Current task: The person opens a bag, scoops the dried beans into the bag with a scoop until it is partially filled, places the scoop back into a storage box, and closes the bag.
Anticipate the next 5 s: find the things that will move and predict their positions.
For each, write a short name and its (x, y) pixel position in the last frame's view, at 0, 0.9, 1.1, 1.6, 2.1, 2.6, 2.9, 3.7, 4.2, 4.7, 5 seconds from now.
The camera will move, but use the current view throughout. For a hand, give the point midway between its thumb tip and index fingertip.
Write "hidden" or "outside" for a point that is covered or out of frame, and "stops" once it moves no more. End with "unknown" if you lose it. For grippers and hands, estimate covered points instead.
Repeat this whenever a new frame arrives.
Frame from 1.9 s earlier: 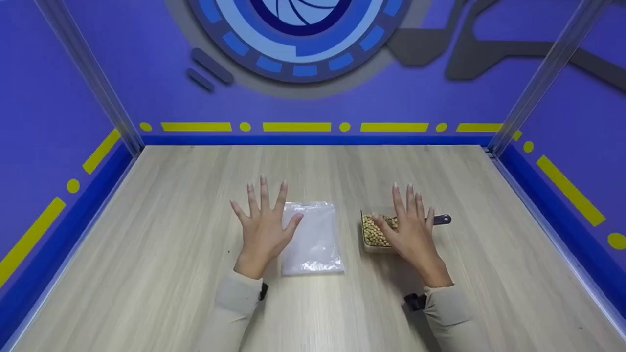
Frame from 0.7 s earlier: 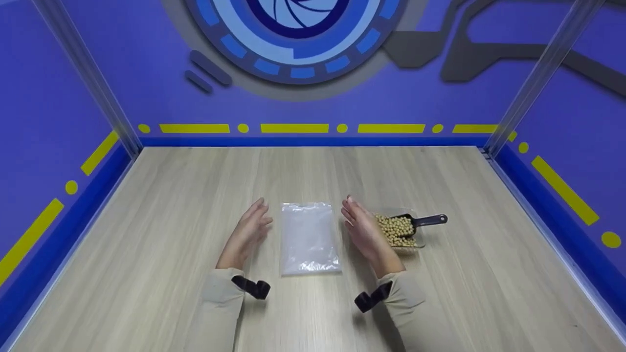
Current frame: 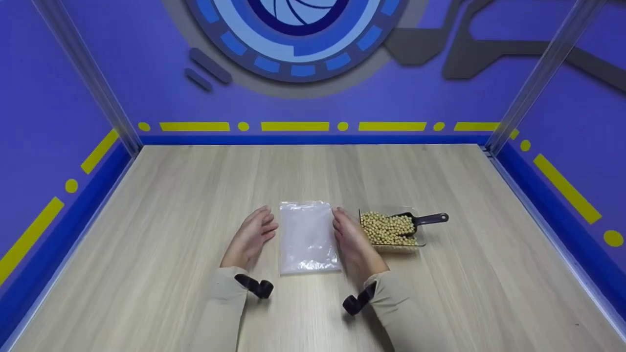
left hand: (272, 214) (282, 218) (283, 218) (286, 214) (292, 201) (301, 202) (305, 204) (309, 199) (326, 222) (330, 227) (329, 228)
right hand: (338, 215) (327, 225) (327, 226) (324, 230) (325, 230) (336, 219) (339, 224) (337, 234) (336, 236) stops

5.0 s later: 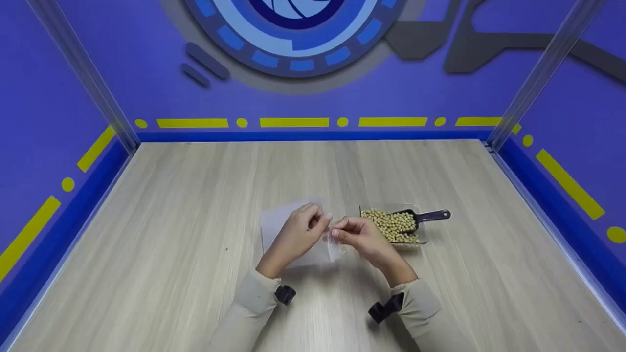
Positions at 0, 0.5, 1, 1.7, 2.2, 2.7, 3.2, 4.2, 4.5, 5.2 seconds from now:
clear plastic zip bag: (298, 233) (298, 234) (301, 241) (298, 232) (298, 233) (299, 233) (303, 230) (308, 231) (310, 231) (314, 232)
left hand: (330, 226) (327, 227) (328, 227) (331, 227) (330, 229) (328, 231) (330, 232) (326, 234) (325, 235) (319, 239)
right hand: (336, 237) (338, 234) (340, 232) (334, 231) (335, 230) (336, 233) (336, 232) (339, 230) (340, 229) (345, 225)

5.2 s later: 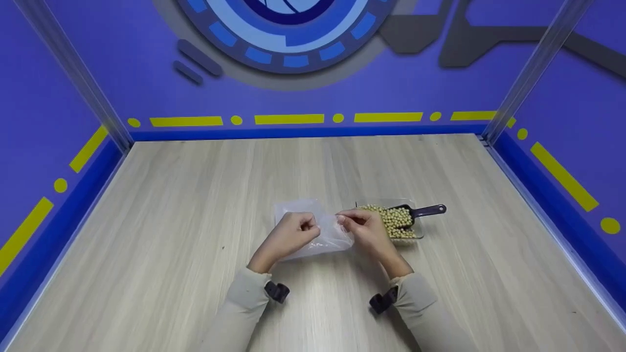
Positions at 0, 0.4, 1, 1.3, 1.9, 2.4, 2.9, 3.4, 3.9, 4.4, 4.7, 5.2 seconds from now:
clear plastic zip bag: (311, 229) (312, 229) (311, 229) (311, 228) (314, 224) (315, 223) (313, 229) (312, 238) (313, 242) stops
left hand: (315, 236) (313, 238) (309, 241) (307, 243) (316, 241) (321, 225) (322, 225) (326, 230) (328, 228) (325, 229) stops
right hand: (342, 221) (346, 220) (349, 216) (351, 214) (354, 215) (352, 217) (346, 221) (346, 221) (346, 221) (363, 209) (385, 202) (415, 206)

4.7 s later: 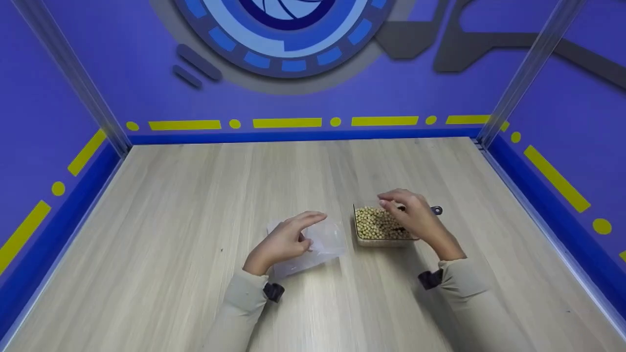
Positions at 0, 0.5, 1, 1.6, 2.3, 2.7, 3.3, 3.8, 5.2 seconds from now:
black plastic scoop: (401, 219) (401, 219) (403, 217) (402, 218) (400, 219) (399, 219) (396, 218) (395, 215) (390, 211)
right hand: (383, 204) (412, 208) (418, 218) (416, 219) (410, 223) (409, 222) (411, 221) (412, 221) (406, 215)

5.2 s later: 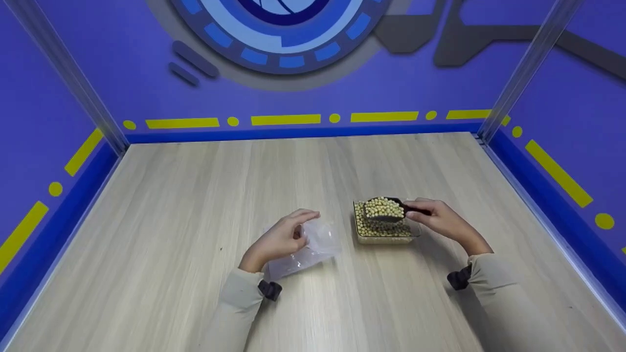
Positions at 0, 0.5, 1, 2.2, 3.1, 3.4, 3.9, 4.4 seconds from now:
black plastic scoop: (389, 209) (371, 213) (358, 218) (353, 223) stops
right hand: (406, 212) (390, 216) (377, 219) (371, 220) stops

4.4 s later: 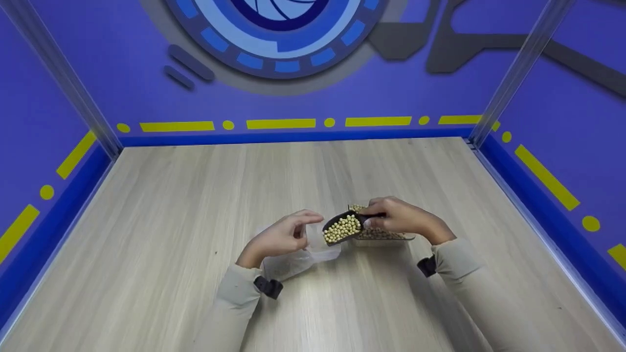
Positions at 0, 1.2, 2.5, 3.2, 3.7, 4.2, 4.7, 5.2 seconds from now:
black plastic scoop: (346, 226) (346, 226) (360, 214) (381, 209) (398, 207) (404, 208) (403, 208) (398, 211)
right hand: (364, 223) (364, 222) (378, 212) (399, 207) (415, 205) (421, 205) (418, 206) (412, 209)

